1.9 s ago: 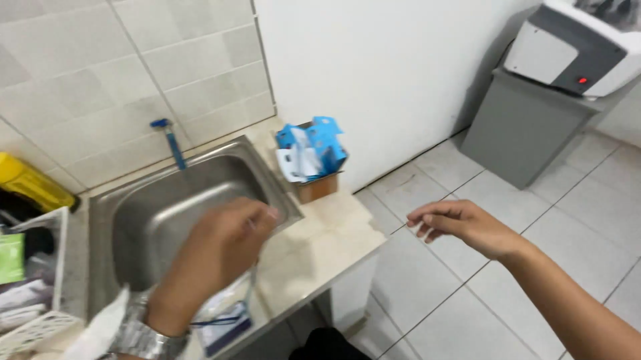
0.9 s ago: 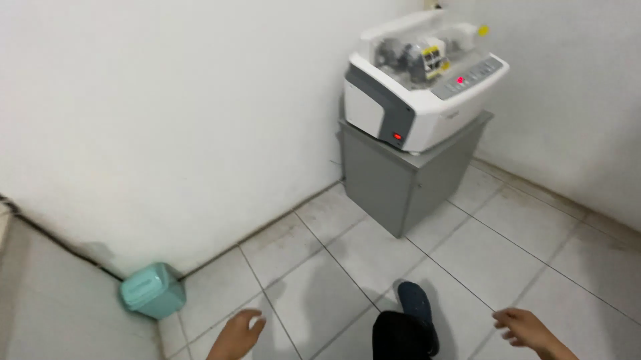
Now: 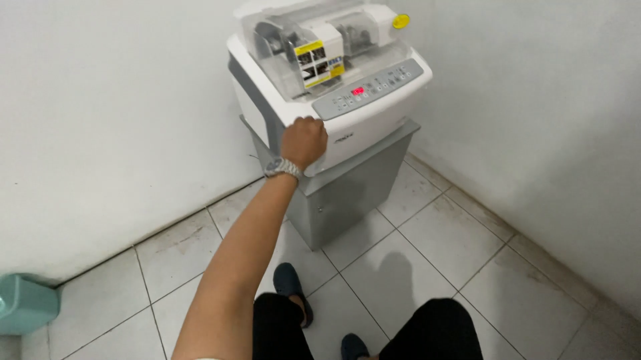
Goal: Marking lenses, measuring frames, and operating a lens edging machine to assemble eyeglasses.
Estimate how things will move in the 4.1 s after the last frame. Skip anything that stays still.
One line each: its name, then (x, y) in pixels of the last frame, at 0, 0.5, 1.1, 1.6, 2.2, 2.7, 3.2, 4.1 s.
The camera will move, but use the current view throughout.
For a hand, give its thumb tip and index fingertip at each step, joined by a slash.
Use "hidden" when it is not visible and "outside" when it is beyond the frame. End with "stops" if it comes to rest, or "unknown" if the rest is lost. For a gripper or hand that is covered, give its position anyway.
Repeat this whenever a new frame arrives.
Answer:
large clear machine lid: (325, 46) (346, 53) outside outside outside stops
small clear chamber cover: (356, 34) (356, 34) (356, 34) (356, 34) (375, 43) (354, 16) (349, 14) (349, 14)
lens with grey block: hidden hidden hidden hidden hidden hidden (360, 66) (371, 81)
left hand: (327, 136)/(323, 137) (348, 97)/(352, 96) outside (393, 17)/outside (373, 67)/(373, 34) outside (345, 74)/(336, 63) (354, 88)/(355, 83)

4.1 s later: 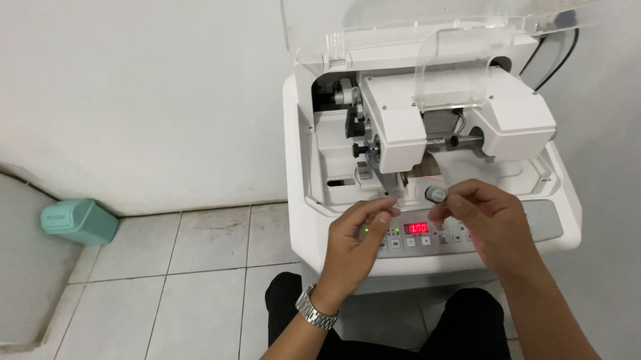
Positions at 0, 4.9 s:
lens with grey block: (436, 194) outside
left hand: (386, 215)/(395, 200) outside
right hand: (450, 199)/(442, 203) outside

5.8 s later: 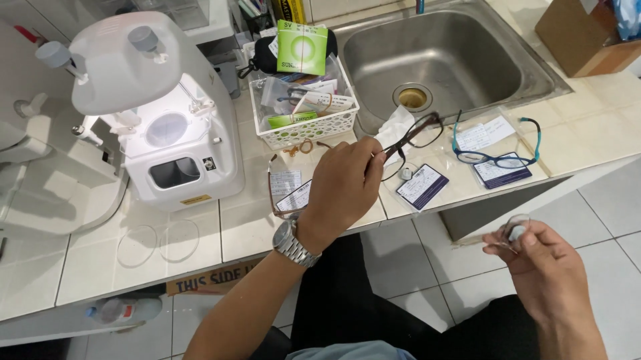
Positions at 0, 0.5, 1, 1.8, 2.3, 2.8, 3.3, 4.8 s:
lens with grey block: (516, 232) (432, 236) (460, 307) (346, 262) (344, 260) (342, 270) (389, 250) outside
dark brown eyeglass frame: (403, 145) (410, 211) (355, 193) (347, 292) (357, 280) (357, 287) (408, 266) outside
left hand: (381, 158)/(377, 164) (381, 211)/(385, 223) (331, 204)/(335, 214) (290, 253)/(306, 247) (324, 264)/(335, 251) (322, 271)/(338, 258) (371, 250)/(390, 233) outside
right hand: (522, 235)/(511, 234) (442, 238)/(433, 229) (472, 304)/(468, 304) (358, 260)/(355, 260) (358, 260)/(351, 249) (357, 268)/(356, 262) (403, 242)/(403, 245) outside

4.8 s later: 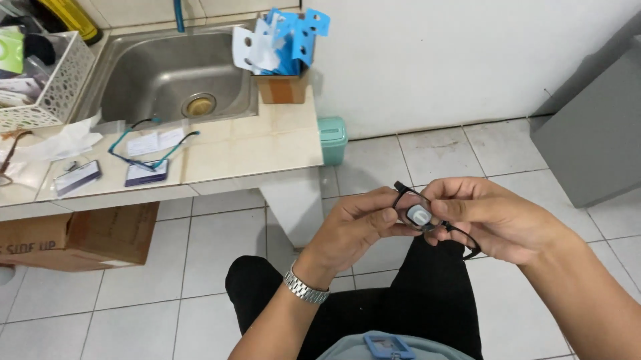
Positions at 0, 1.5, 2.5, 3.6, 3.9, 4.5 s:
lens with grey block: (418, 213) outside outside outside outside outside
dark brown eyeglass frame: (439, 226) outside outside outside outside outside
left hand: (396, 215)/(418, 199) outside outside outside outside outside
right hand: (434, 208)/(424, 214) outside outside outside outside outside

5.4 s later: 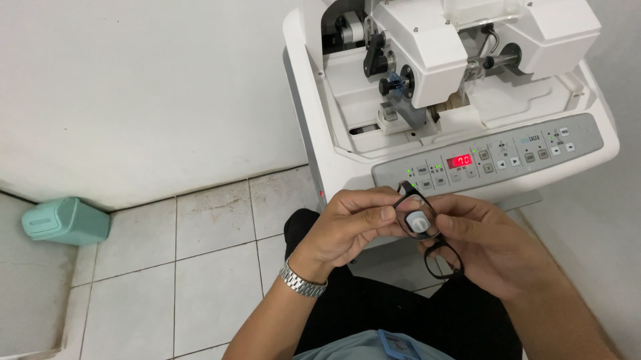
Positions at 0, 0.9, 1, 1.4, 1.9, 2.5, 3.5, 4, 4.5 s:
lens with grey block: (417, 220) (414, 219) (415, 218) (424, 226) (428, 233) (426, 229) (506, 195) (514, 186) (517, 186)
dark brown eyeglass frame: (431, 238) (429, 241) (429, 241) (436, 244) (438, 250) (439, 249) (554, 201) (561, 190) (563, 190)
left hand: (391, 213)/(408, 199) (392, 213)/(409, 200) (393, 213)/(410, 200) (398, 220)/(414, 206) (401, 226)/(419, 214) (401, 221)/(418, 208) (476, 198)/(497, 185) (484, 193)/(505, 178) (487, 192)/(509, 178)
right hand: (438, 221)/(420, 213) (437, 218)/(421, 216) (437, 218)/(419, 215) (446, 225)/(421, 217) (449, 231)/(433, 227) (449, 228)/(425, 222) (526, 185)/(509, 192) (534, 174)/(518, 179) (534, 173)/(516, 182)

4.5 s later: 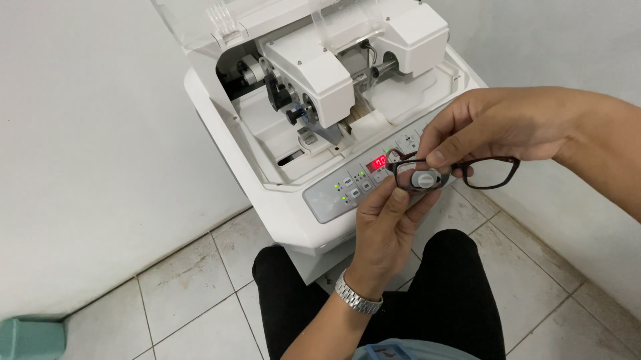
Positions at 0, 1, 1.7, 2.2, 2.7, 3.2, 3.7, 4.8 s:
lens with grey block: (423, 178) (461, 155) hidden hidden hidden hidden (378, 96) hidden
dark brown eyeglass frame: (457, 171) (433, 207) (380, 259) stops
left hand: (401, 191)/(415, 173) (412, 220)/(423, 216) (394, 286)/(401, 279) (393, 286)/(402, 281) (391, 286)/(401, 281) (389, 286)/(400, 279) (393, 290)/(403, 281) (390, 285)/(400, 280)
right hand: (431, 164)/(422, 174) (458, 153)/(463, 135) (383, 101)/(382, 97) (380, 100)/(374, 96) (384, 101)/(379, 100) (386, 99)/(381, 96) (376, 97)/(371, 89) (375, 100)/(376, 90)

